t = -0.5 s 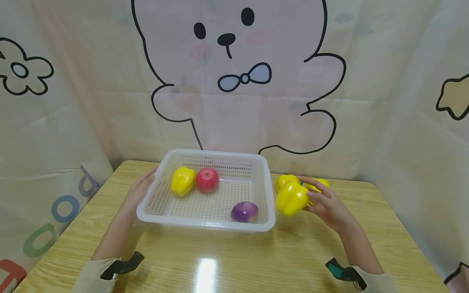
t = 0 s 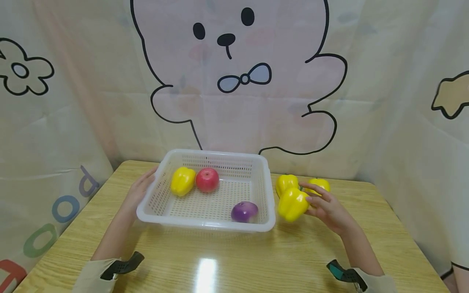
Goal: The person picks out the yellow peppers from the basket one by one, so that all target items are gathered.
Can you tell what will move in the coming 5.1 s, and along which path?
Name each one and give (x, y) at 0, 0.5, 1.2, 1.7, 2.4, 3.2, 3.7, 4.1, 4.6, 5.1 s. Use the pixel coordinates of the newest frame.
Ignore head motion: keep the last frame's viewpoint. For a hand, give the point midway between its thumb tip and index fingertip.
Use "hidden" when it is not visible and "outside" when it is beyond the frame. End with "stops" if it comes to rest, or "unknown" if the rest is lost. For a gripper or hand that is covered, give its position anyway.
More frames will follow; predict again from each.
yellow bell pepper: (293, 204) (295, 207) (294, 214) (293, 217) (291, 218) (291, 218) (290, 214) stops
right hand: (306, 192) (307, 194) (305, 200) (303, 204) (302, 205) (300, 210) (300, 207) (300, 206) (301, 205) (304, 204)

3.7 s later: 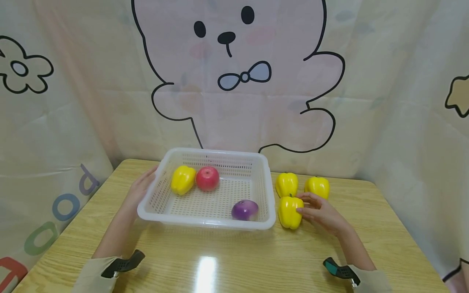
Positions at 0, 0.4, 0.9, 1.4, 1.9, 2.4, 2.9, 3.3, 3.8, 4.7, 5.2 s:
right hand: (300, 205) (300, 204) (301, 203) (304, 202) (311, 201) (316, 197) (319, 194) (321, 192) (320, 190) (307, 189) (289, 182)

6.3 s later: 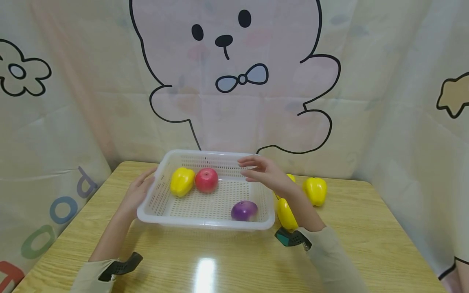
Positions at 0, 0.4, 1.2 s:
right hand: (243, 169) (233, 163) (208, 156)

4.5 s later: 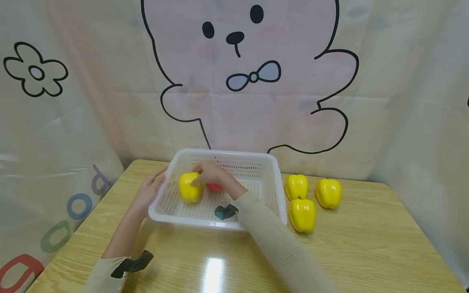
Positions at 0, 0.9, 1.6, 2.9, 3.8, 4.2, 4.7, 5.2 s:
yellow bell pepper: (191, 187) (189, 192) (189, 192) (192, 180) (199, 180) (203, 178) (209, 176) (216, 176)
right hand: (193, 179) (190, 187) (190, 187) (193, 174) (202, 171) (206, 169) (213, 166) (220, 165)

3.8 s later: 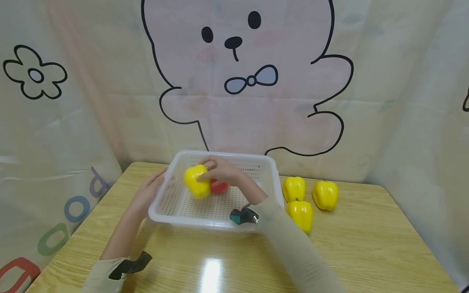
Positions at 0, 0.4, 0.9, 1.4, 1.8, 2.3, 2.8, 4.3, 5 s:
yellow bell pepper: (197, 181) (201, 180) (207, 178) (214, 177) (219, 177) (227, 178) (236, 179) (268, 192) (283, 198)
right hand: (200, 173) (204, 171) (211, 168) (219, 167) (224, 167) (233, 169) (242, 171) (276, 182) (292, 189)

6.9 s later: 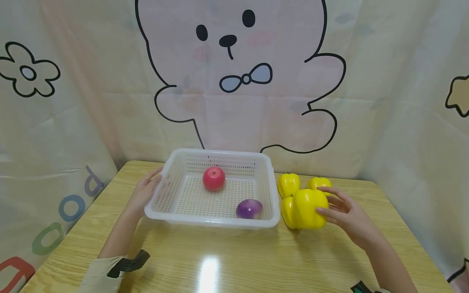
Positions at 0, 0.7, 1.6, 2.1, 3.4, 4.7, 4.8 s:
yellow bell pepper: (310, 208) (320, 213) (325, 213) stops
right hand: (321, 198) (332, 204) (336, 205) (339, 204) (338, 207) stops

